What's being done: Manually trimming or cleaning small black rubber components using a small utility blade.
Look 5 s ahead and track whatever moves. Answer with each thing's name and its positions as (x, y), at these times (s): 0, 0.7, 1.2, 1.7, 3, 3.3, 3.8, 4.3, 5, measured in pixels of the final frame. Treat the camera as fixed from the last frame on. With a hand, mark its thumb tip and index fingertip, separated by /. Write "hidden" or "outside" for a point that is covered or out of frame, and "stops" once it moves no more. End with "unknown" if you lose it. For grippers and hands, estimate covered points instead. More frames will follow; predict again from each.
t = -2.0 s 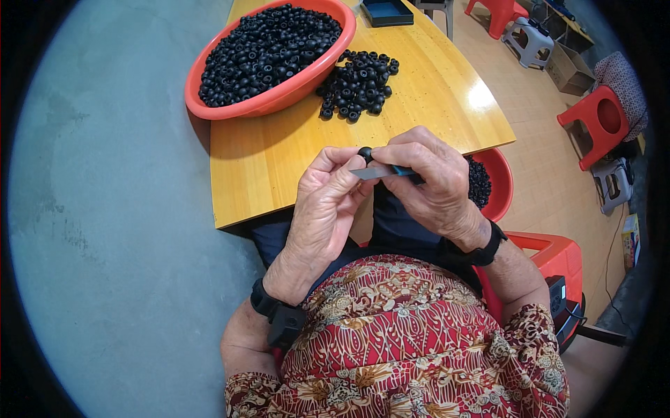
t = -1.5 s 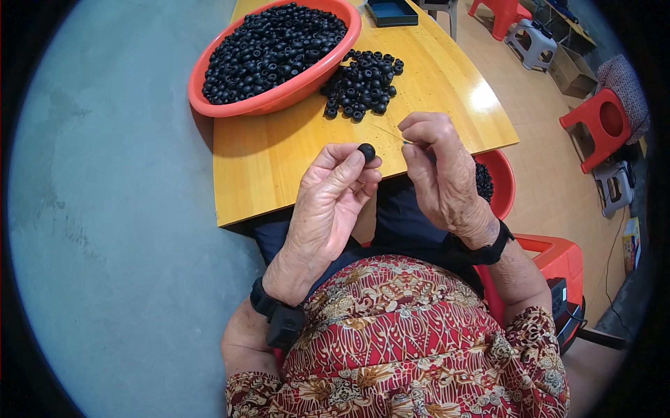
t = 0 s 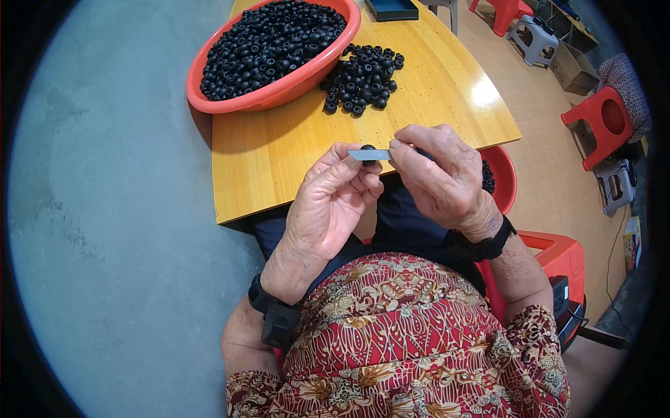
blue-handled utility knife: (392, 155) (387, 152) (402, 166) (401, 159) (410, 151) (410, 157) (403, 168) (407, 169) (405, 146)
small black rubber component: (368, 155) (373, 160) (376, 156) (383, 151) (379, 153) (378, 151) (378, 157) stops
left hand: (348, 155)/(357, 151) (353, 155)/(362, 155) (357, 161)/(361, 156) (359, 158)/(368, 152) (359, 155)/(371, 149) (360, 157)/(369, 150) (359, 158)/(370, 154) (360, 161)/(371, 153) (361, 156)/(380, 157)
right hand: (406, 170)/(400, 149) (405, 163)/(399, 150) (391, 170)/(388, 144) (389, 166)/(392, 143) (393, 162)/(396, 153) (392, 164)/(393, 145) (389, 174)/(390, 153) (392, 176)/(395, 159) (390, 172)/(384, 144)

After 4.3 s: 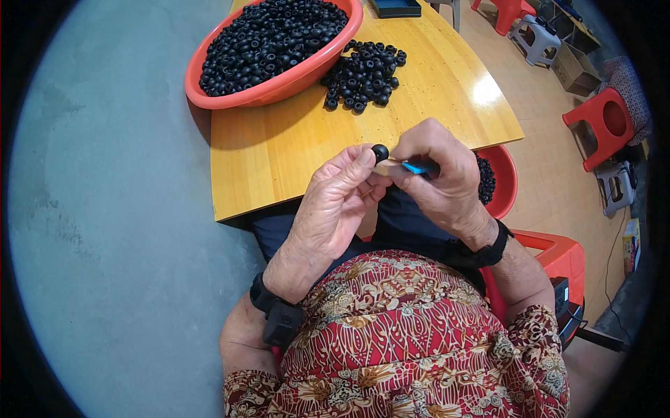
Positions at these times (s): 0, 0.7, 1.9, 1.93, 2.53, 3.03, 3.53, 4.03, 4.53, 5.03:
blue-handled utility knife: (409, 166) (407, 143) (400, 157) (400, 157) (406, 151) (404, 154) (422, 143) (405, 164) (399, 168) (412, 162)
small black rubber component: (380, 153) (383, 155) (380, 162) (380, 161) (384, 153) (381, 154) (379, 151) (379, 153) (377, 155) (366, 144)
left hand: (361, 157)/(372, 150) (362, 152)/(381, 154) (364, 161)/(366, 159) (364, 161)/(366, 159) (367, 159)/(371, 151) (363, 153)/(372, 149) (366, 154)/(372, 144) (368, 158)/(372, 145) (367, 157)/(373, 145) (349, 148)/(354, 133)
right hand: (393, 173)/(397, 156) (391, 169)/(385, 140) (388, 173)/(385, 156) (388, 173)/(386, 155) (392, 165)/(388, 143) (390, 166)/(384, 144) (399, 153)/(402, 139) (395, 171)/(381, 143) (392, 174)/(382, 145) (397, 165)/(397, 147)

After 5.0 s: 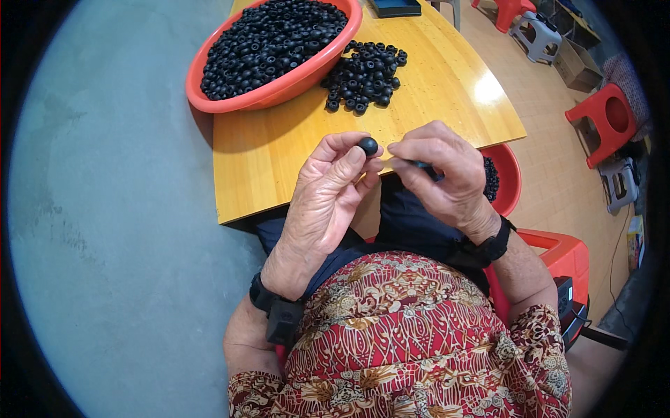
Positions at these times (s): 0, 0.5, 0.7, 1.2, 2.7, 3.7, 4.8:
blue-handled utility knife: (414, 163) (423, 135) (418, 155) (417, 142) (410, 147) (409, 154) (404, 165)
small black rubber component: (367, 146) (367, 146) (369, 148) (378, 151) (377, 153) (384, 156) (382, 157)
left hand: (350, 150)/(356, 135) (350, 150)/(361, 142) (352, 152)/(361, 147) (367, 157)/(365, 142) (359, 159)/(359, 148) (367, 157)/(367, 151) (367, 163)/(375, 156)
right hand: (399, 167)/(398, 149) (404, 142)/(394, 131) (398, 160)/(388, 137) (398, 155)/(390, 136) (393, 162)/(386, 140) (394, 171)/(386, 141) (388, 173)/(394, 156)

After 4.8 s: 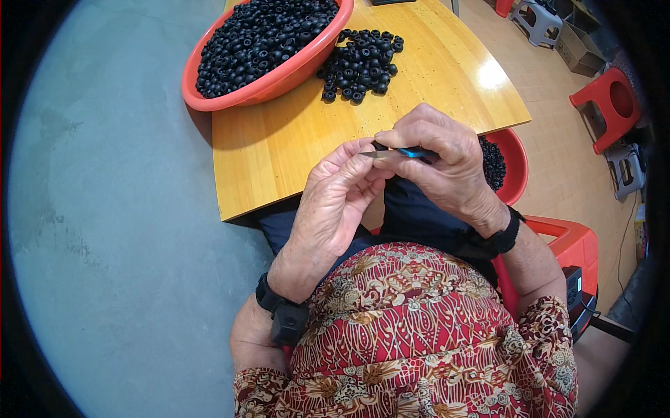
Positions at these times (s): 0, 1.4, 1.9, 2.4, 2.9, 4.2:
blue-handled utility knife: (403, 154) (381, 141) (379, 144) (427, 113) (401, 165) (398, 152)
left hand: (364, 153)/(373, 146) (354, 145)/(357, 142) (351, 148)/(355, 147) (348, 151)/(351, 145) (358, 155)/(358, 145) (355, 152)/(360, 139)
right hand: (387, 163)/(392, 145) (402, 158)/(390, 132) (406, 155)/(388, 128) (415, 119)/(412, 98) (389, 167)/(385, 141) (387, 163)/(380, 142)

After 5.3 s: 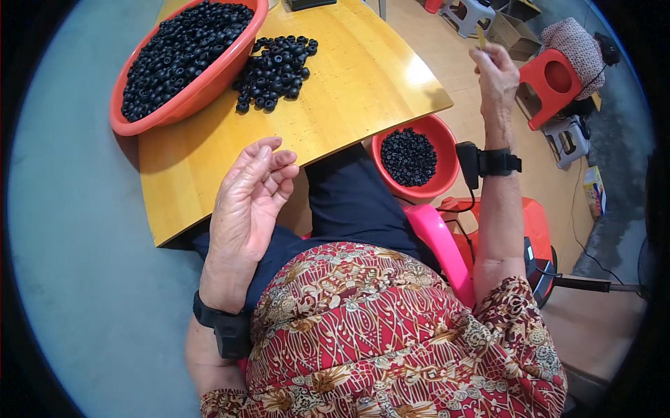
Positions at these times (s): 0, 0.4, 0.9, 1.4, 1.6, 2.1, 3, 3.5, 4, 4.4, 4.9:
blue-handled utility knife: (483, 44) (482, 75) (322, 49) (298, 73) (293, 76) (292, 126) (325, 128) (320, 132) (322, 156) (322, 131) (296, 143)
small black rubber component: hidden hidden hidden hidden (288, 93) (268, 135) (297, 164) (292, 153) (284, 149) (282, 147) (276, 146)
left hand: (259, 150)/(275, 141) (261, 152)/(273, 144) (268, 155)/(276, 145) (273, 153)/(280, 145) (261, 147)/(267, 140) (248, 140)/(256, 137) (275, 157)/(289, 156) (266, 152)/(281, 139) (267, 156)/(276, 138) (267, 156)/(275, 141) (258, 156)/(267, 139)
right hand: (473, 50)/(474, 51) (476, 76)/(476, 79) (319, 54)/(322, 52) (294, 83)/(293, 69) (287, 88)/(288, 73) (277, 148)/(273, 126) (309, 164)/(303, 150) (302, 163)/(295, 138) (302, 165)/(295, 144) (315, 139)/(313, 117) (323, 153)/(295, 125)

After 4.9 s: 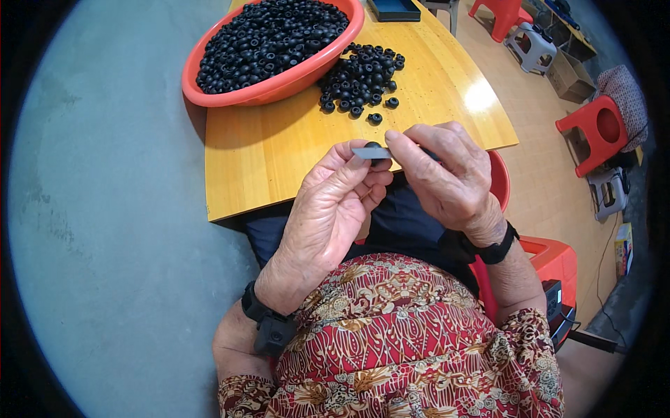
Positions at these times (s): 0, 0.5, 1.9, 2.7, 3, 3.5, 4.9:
blue-handled utility knife: (392, 154) (404, 161) (398, 167) (393, 184) (392, 179) (385, 162) (410, 130)
left hand: (355, 158)/(364, 143) (358, 161)/(369, 143) (370, 163)/(360, 138) (369, 165)/(366, 142) (361, 162)/(361, 144) (362, 166)/(358, 141) (356, 163)/(354, 148)
right hand: (411, 168)/(399, 139) (394, 168)/(392, 137) (393, 171)/(388, 144) (400, 180)/(391, 153) (389, 185)/(386, 151) (390, 174)/(384, 144) (410, 142)/(412, 119)

